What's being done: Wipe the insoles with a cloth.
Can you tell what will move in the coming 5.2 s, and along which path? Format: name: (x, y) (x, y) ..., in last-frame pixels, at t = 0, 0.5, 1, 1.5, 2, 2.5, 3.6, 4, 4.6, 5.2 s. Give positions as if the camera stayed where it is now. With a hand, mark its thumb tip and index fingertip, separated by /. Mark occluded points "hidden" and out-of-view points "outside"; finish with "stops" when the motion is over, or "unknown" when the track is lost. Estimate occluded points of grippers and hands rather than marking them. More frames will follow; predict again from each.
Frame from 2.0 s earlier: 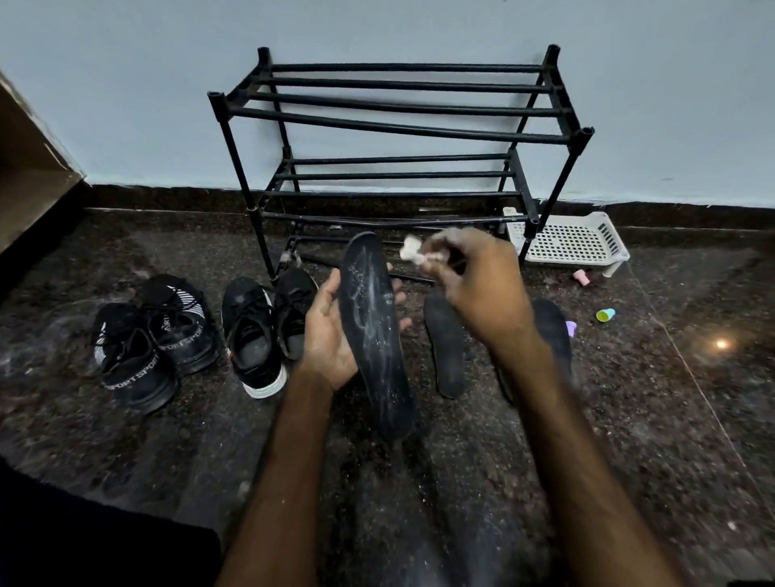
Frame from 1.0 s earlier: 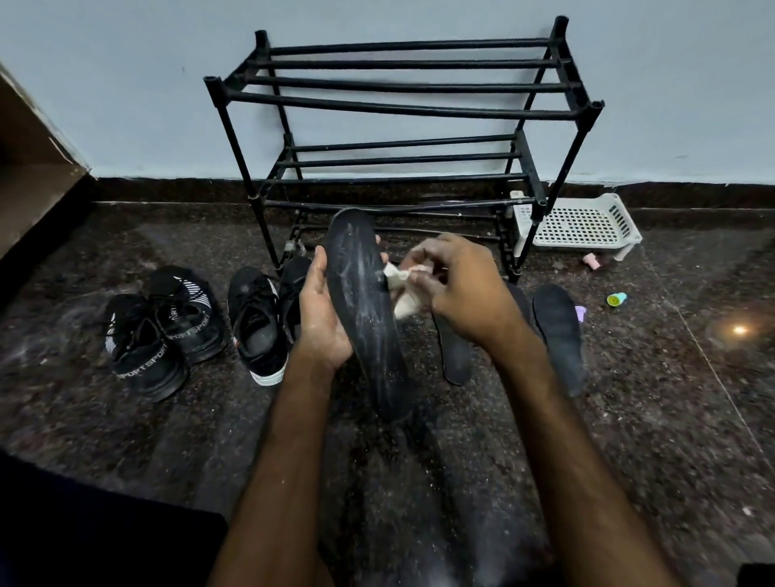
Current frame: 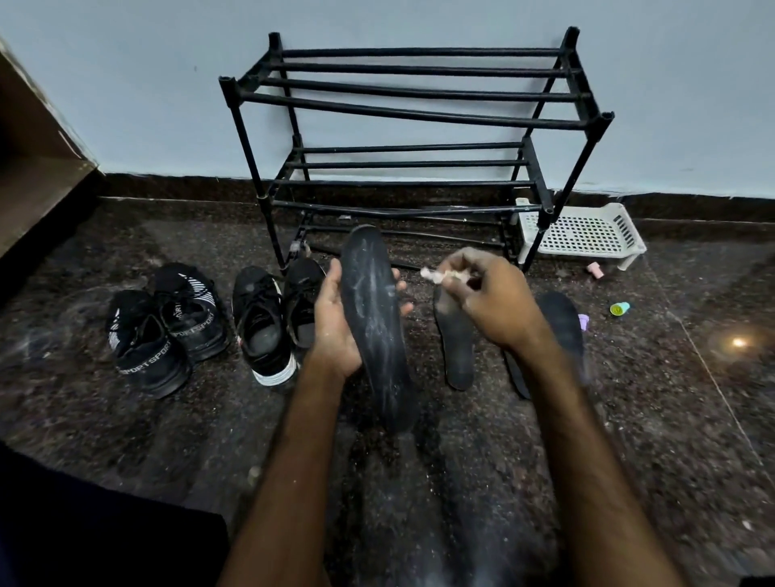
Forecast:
black insole: (379, 327) (407, 349) (411, 364) (414, 366) (408, 368) (401, 364) (407, 366) (403, 369) (410, 362) (400, 360)
small white cloth: (443, 277) (405, 291) (432, 283) (442, 266) (437, 262) (411, 277) (418, 263) (409, 268) (441, 258) (424, 276)
left hand: (343, 260)/(392, 269) (372, 276)/(422, 285) (400, 284)/(445, 297) (411, 281)/(453, 300) (403, 280)/(447, 293) (389, 272)/(437, 286) (397, 275)/(441, 287) (393, 275)/(437, 286) (398, 278)/(445, 298) (386, 275)/(433, 292)
right hand: (445, 278)/(442, 277) (409, 307)/(404, 291) (435, 286)/(437, 275) (449, 271)/(445, 262) (425, 267)/(438, 237) (397, 284)/(403, 260) (411, 273)/(417, 258) (403, 279)/(409, 262) (436, 268)/(442, 245) (420, 283)/(428, 260)

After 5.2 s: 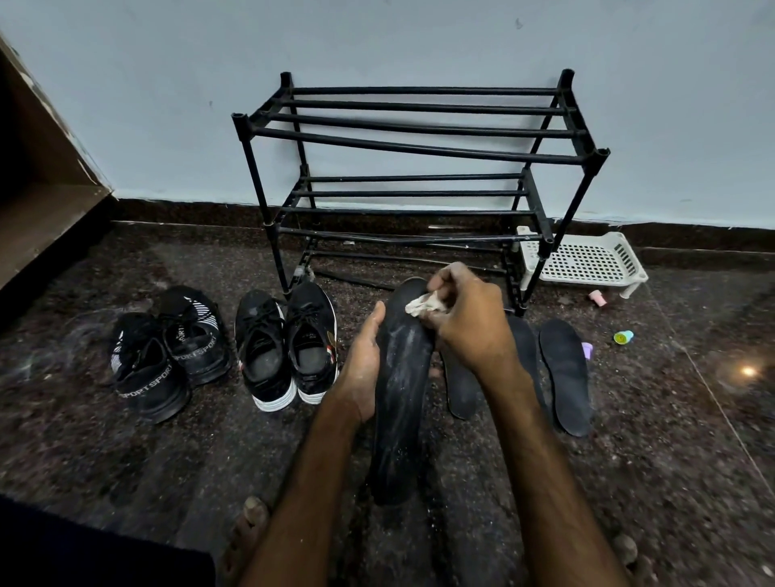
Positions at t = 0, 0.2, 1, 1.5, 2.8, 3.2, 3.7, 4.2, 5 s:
small white cloth: (425, 305) (429, 287) (408, 301) (434, 294) (407, 311) (422, 303) (441, 290) (411, 300) (422, 308)
left hand: (388, 303)/(435, 321) (399, 302)/(445, 321) (392, 303)/(436, 315) (394, 303)/(441, 323) (388, 298)/(438, 310) (390, 303)/(440, 317) (404, 306)/(449, 324) (392, 303)/(437, 313) (390, 302)/(435, 314)
right hand: (422, 312)/(430, 289) (421, 294)/(431, 269) (407, 309)/(409, 284) (435, 302)/(435, 282) (409, 320)/(404, 298) (419, 312)/(420, 290) (440, 298)/(444, 274) (411, 311)/(409, 288) (423, 316)/(422, 290)

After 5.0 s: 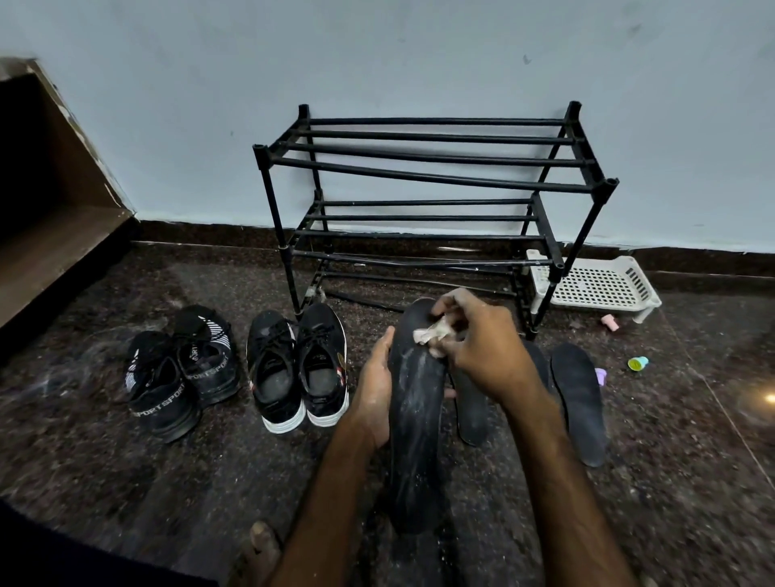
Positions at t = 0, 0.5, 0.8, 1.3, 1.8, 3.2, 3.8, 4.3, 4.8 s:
black insole: (417, 413) (425, 416) (418, 409) (424, 401) (416, 401) (413, 389) (429, 405) (420, 397) (425, 398)
small white cloth: (434, 334) (455, 315) (479, 306) (485, 314) (411, 348) (414, 336) (440, 305) (444, 332) (452, 308)
left hand: (402, 327)/(447, 340) (409, 330)/(457, 351) (405, 328)/(452, 347) (399, 329)/(461, 350) (398, 326)/(446, 339) (390, 316)/(436, 326) (417, 323)/(468, 345) (408, 324)/(461, 355) (410, 324)/(465, 358)
right hand: (435, 342)/(434, 317) (452, 326)/(455, 299) (471, 312)/(474, 296) (465, 302)/(467, 303) (410, 353)/(405, 346) (417, 342)/(408, 335) (442, 312)/(434, 302) (446, 339)/(436, 333) (455, 312)/(447, 304)

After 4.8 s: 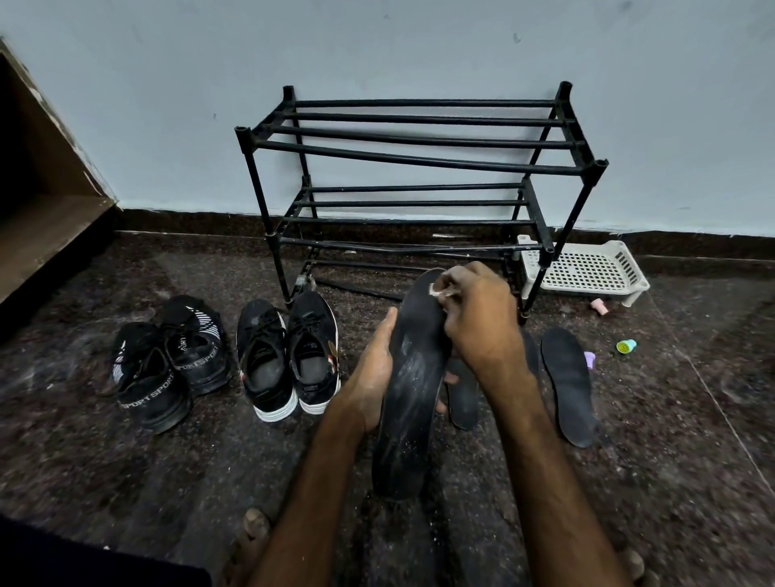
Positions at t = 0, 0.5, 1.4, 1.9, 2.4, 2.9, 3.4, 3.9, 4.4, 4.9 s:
black insole: (414, 382) (403, 384) (411, 386) (413, 383) (423, 363) (424, 348) (419, 352) stops
small white cloth: (441, 292) (412, 326) (432, 290) (472, 291) (489, 287) (433, 303) (435, 325) (424, 306) (447, 311) (437, 308)
left hand: (399, 309)/(454, 342) (396, 310)/(447, 333) (406, 310)/(461, 340) (400, 313)/(463, 350) (394, 317)/(460, 349) (400, 308)/(453, 326) (401, 311)/(450, 334) (408, 312)/(456, 335) (401, 314)/(454, 342) (406, 314)/(449, 337)
right hand: (443, 297)/(435, 288) (414, 333)/(406, 327) (432, 297)/(424, 288) (462, 292)/(464, 286) (476, 286)/(482, 276) (420, 307)/(422, 300) (425, 329)/(425, 325) (414, 310)/(420, 303) (436, 314)/(441, 309) (423, 310)/(430, 298)

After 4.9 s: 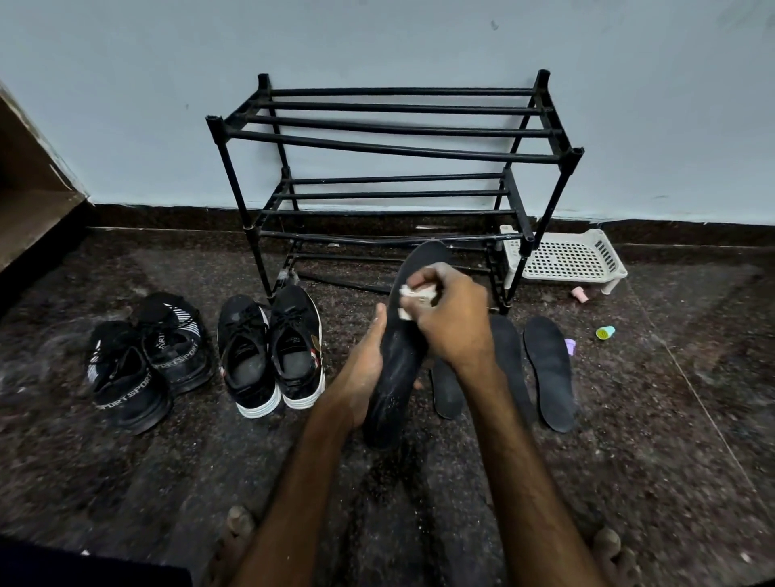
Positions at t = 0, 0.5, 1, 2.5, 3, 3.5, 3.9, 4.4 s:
black insole: (402, 345) (400, 341) (403, 350) (394, 350) (398, 353) (395, 350) stops
small white cloth: (417, 298) (422, 287) (436, 293) (398, 287) (409, 309) (421, 301) (408, 260) (394, 304)
left hand: (386, 305)/(430, 327) (382, 301)/(428, 322) (386, 307)/(431, 335) (379, 312)/(415, 342) (381, 312)/(419, 341) (375, 312)/(428, 344) (358, 320)/(417, 348) (369, 312)/(414, 319)
right hand: (403, 300)/(409, 287) (414, 292)/(426, 269) (426, 299)/(437, 277) (404, 290)/(407, 282) (401, 305)/(406, 301) (419, 298)/(427, 293) (412, 271)/(417, 258) (395, 309)/(392, 295)

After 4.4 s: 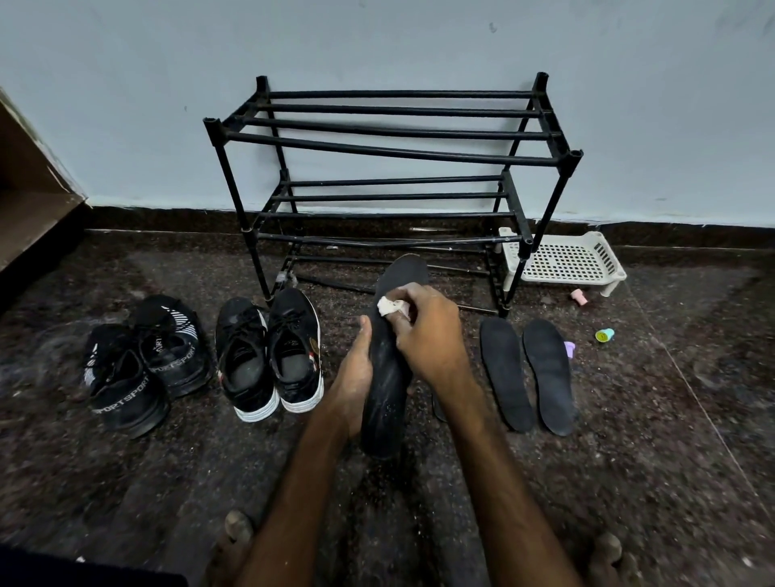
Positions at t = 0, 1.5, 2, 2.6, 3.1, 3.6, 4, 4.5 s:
black insole: (389, 357) (402, 366) (399, 356) (386, 341) (393, 329) (386, 318) (387, 319) (402, 331)
small white cloth: (392, 307) (447, 294) (444, 287) (419, 312) (415, 300) (383, 337) (388, 330) (420, 310)
left hand: (367, 315)/(412, 322) (389, 320)/(439, 358) (380, 313)/(433, 347) (366, 304)/(401, 334) (363, 314)/(420, 334) (366, 317)/(407, 320) (364, 313)/(405, 319) (387, 319)/(421, 334)
right hand: (393, 312)/(390, 298) (450, 301)/(444, 290) (448, 300)/(437, 290) (410, 309)/(414, 305) (420, 303)/(415, 295) (376, 333)/(384, 332) (383, 324)/(387, 320) (420, 311)/(419, 309)

